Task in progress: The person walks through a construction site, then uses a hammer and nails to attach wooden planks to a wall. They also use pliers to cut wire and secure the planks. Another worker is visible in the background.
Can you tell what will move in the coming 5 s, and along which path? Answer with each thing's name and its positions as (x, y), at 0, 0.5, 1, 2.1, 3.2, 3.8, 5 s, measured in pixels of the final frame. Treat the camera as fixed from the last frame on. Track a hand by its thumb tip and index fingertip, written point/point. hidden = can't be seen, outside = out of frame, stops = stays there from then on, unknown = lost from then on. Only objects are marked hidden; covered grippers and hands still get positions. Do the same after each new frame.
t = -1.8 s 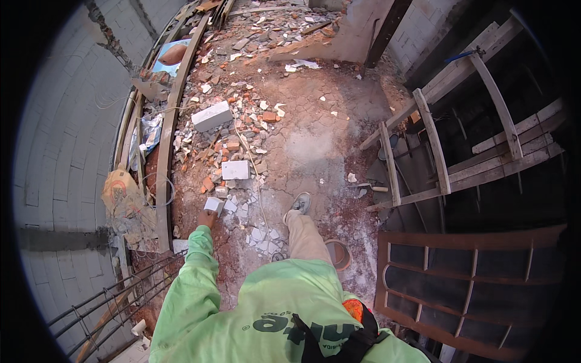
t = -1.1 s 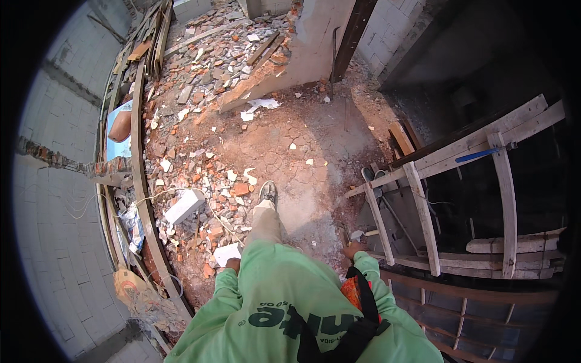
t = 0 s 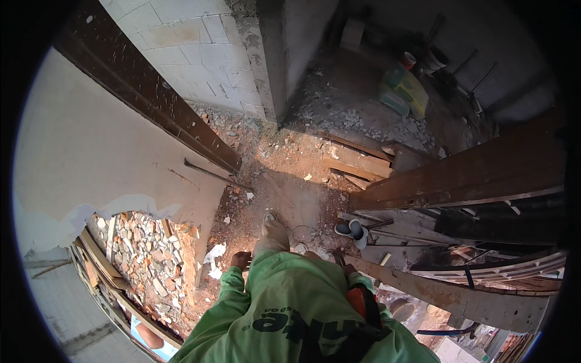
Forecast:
left hand: (249, 252)/(250, 254) (233, 160)/(232, 163) (291, 83)/(289, 87) (397, 64)/(394, 66) (465, 104)/(463, 104) (499, 131)/(497, 130) (530, 166)/(529, 166)
right hand: (335, 270)/(343, 265) (319, 210)/(327, 210) (335, 151)/(340, 154) (361, 112)/(357, 123) (459, 143)/(456, 151) (489, 161)/(486, 167) (513, 184)/(512, 185)

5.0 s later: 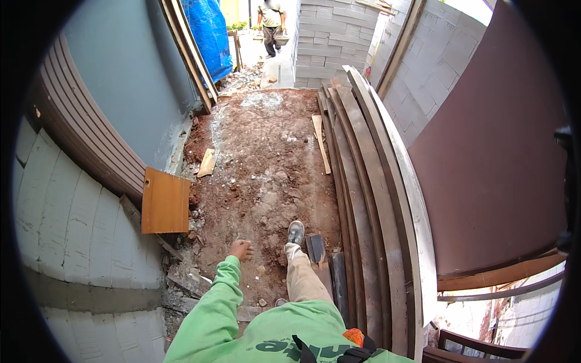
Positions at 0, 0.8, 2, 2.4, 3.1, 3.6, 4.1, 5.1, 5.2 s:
yellow-handled pliers: hidden (335, 157) (336, 97) (330, 100) hidden hidden hidden (350, 78) (349, 80)
wooden-handled claw hammer: hidden (332, 152) (336, 91) (329, 92) hidden hidden hidden (347, 72) (347, 74)
left hand: (250, 242)/(250, 245) (244, 194)/(240, 199) (281, 84)/(281, 86) (281, 85)/(278, 89) (290, 54)/(290, 56) (288, 60)/(287, 61) (296, 53)/(295, 55) (338, 17)/(338, 16) (338, 17)/(338, 17)
right hand: (336, 326)/(339, 327) (330, 165)/(341, 165) (333, 98)/(341, 103) (327, 98)/(333, 105) (313, 77)/(318, 84) (312, 71)/(315, 77) (310, 72)/(313, 78) (344, 76)/(344, 77) (344, 78)/(344, 80)

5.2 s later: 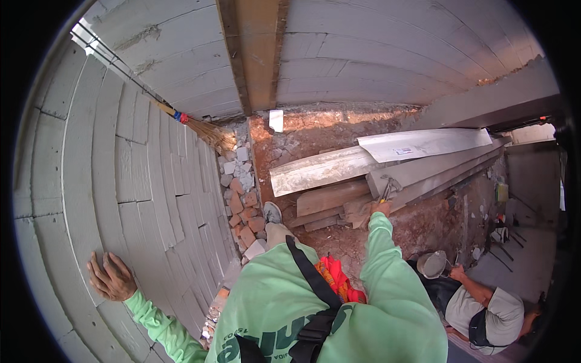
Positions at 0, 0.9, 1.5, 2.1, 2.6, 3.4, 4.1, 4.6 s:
yellow-handled pliers: (386, 193) (382, 190) (310, 184) (262, 153) (232, 88) (226, 65) (225, 63) (234, 66)
left hand: (109, 253)/(105, 255) (110, 255)/(108, 258) (147, 208)/(147, 209) (186, 140)/(186, 140) (175, 127)/(176, 128) (227, 35)/(228, 39) stops
right hand: (372, 202)/(386, 204) (371, 198)/(383, 201) (305, 180)/(305, 185) (257, 150)/(258, 153) (226, 84)/(231, 80) (223, 60)/(223, 60) (218, 57)/(220, 56) (225, 60)/(233, 56)

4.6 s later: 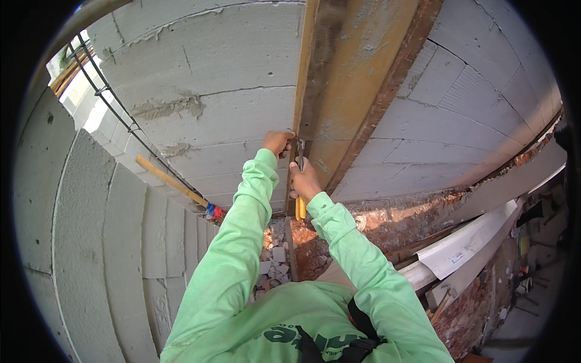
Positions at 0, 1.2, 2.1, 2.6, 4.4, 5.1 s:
yellow-handled pliers: (300, 177) (344, 192) (387, 168) (388, 158) (362, 167) (376, 169)
left hand: (292, 134)/(292, 139) (361, 43)/(356, 10) (338, 33)/(346, 12) (338, 32)/(345, 11) (352, 45)/(345, 14) unknown
right hand: (290, 167)/(297, 161) (340, 181)/(337, 175) (382, 167)/(378, 170) (398, 168)/(401, 158) (359, 169)/(364, 168) (381, 188)/(386, 173)

